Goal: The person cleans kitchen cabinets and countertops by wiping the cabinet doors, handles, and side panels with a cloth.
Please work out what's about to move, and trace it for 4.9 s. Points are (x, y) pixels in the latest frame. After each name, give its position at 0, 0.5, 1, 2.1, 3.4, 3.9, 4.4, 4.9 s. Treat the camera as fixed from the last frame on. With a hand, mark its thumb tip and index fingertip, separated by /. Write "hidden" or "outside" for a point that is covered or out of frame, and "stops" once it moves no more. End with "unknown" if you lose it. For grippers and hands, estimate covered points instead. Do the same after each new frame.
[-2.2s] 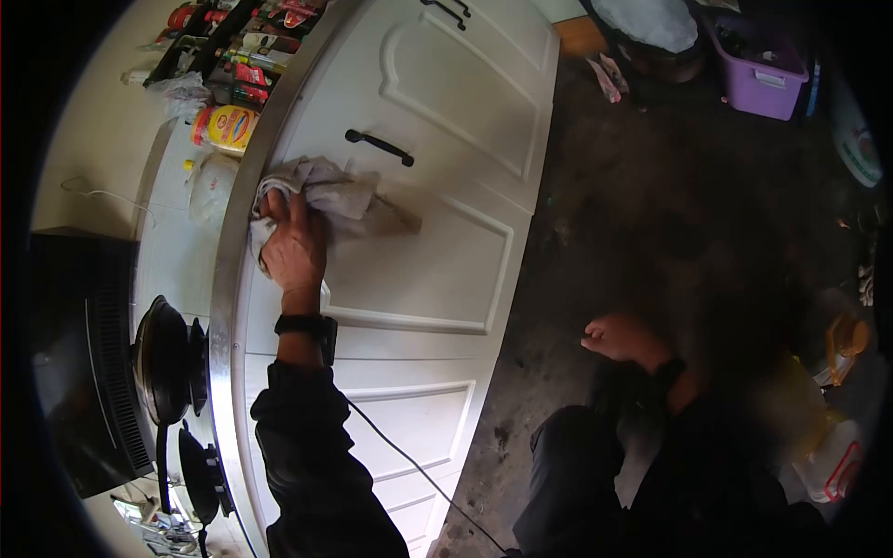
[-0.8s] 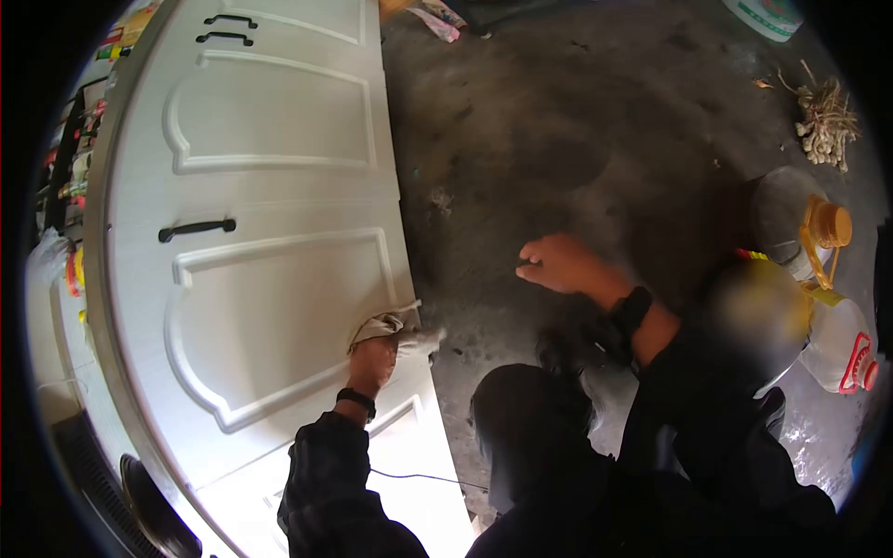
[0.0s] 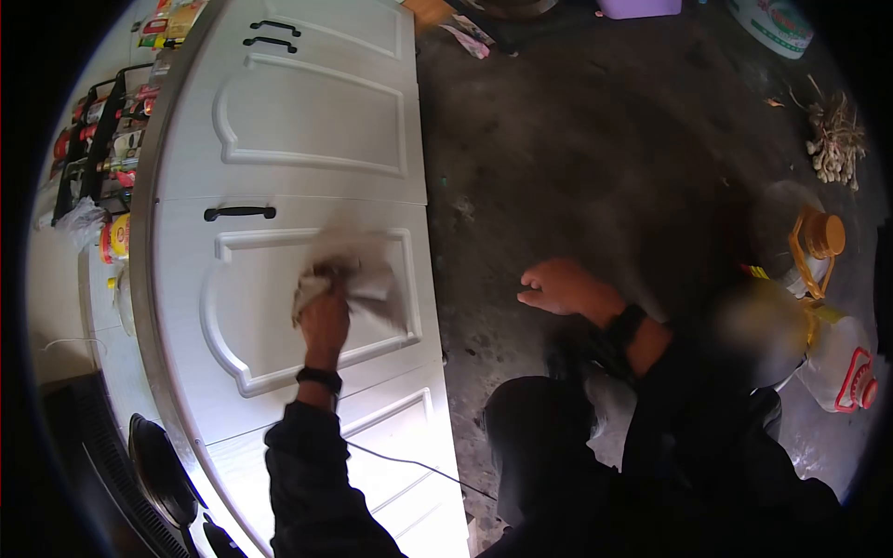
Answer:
beige cleaning cloth: (346, 283) (399, 190) (378, 133) (339, 87) (423, 131) (412, 148) (407, 106) (406, 113)
left hand: (337, 296)/(336, 269) (386, 200)/(383, 190) (379, 156)/(379, 157) (335, 89)/(335, 84) (413, 129)/(418, 128) (403, 136)/(407, 136) (398, 114)/(401, 113) (393, 122)/(398, 120)
right hand: (522, 299)/(529, 286) (539, 248)/(548, 240) (383, 197)/(401, 178) (446, 169)/(465, 169) (481, 97)/(499, 98) (472, 120)/(489, 120) (467, 118)/(483, 120) (465, 127)/(481, 128)

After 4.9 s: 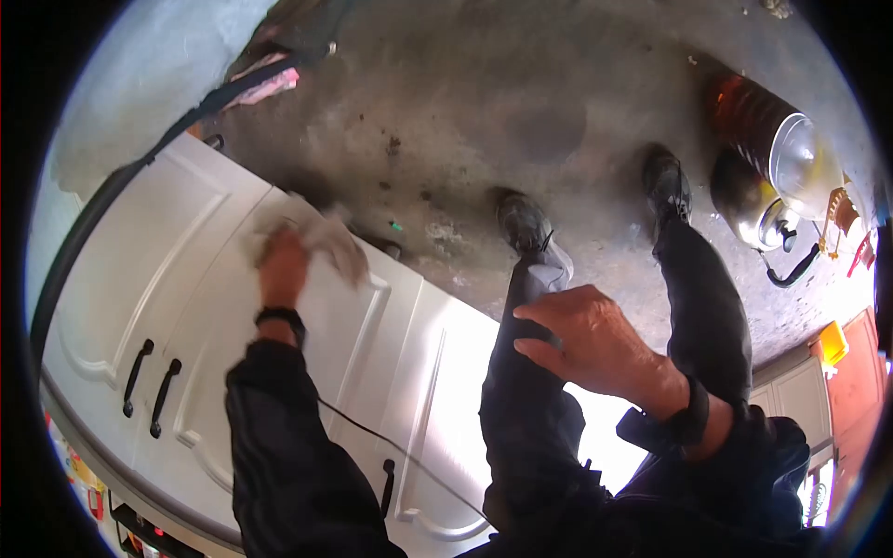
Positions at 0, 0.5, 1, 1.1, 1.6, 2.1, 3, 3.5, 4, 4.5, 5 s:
beige cleaning cloth: (307, 232) (298, 247) (275, 190) (301, 196) (383, 322) (214, 382) outside outside (81, 461) hidden hidden
left hand: (310, 256)/(309, 246) (318, 283)/(325, 266) (292, 223)/(290, 206) (318, 227)/(315, 211) (391, 353)/(392, 345) (235, 425)/(226, 402) outside/(248, 553) outside outside outside outside
right hand: (529, 344)/(529, 313) (540, 343)/(540, 311) (528, 353)/(528, 316) (522, 351)/(524, 316) (542, 358)/(544, 331) (562, 372)/(562, 344) outside/(404, 526) outside/(176, 541) (104, 476)/(85, 459) unknown

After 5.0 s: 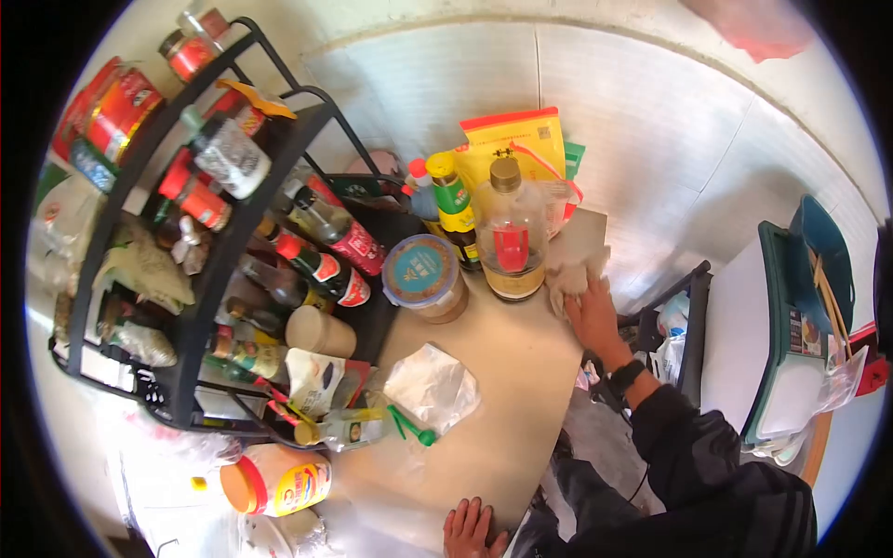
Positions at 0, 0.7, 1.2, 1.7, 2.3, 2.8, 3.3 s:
beige cleaning cloth: (573, 273) (580, 268) (595, 261) (593, 283) (580, 240) (591, 242) (591, 223)
left hand: (503, 532)/(488, 508) (500, 526)/(481, 506) (499, 514)/(480, 491) (514, 456)/(494, 428) stops
right hand: (569, 301)/(574, 282) (574, 289)/(587, 264) (591, 276)/(596, 272) (586, 294)/(586, 286) (591, 249)/(606, 235) (588, 258)/(601, 267) (589, 226)/(594, 227)

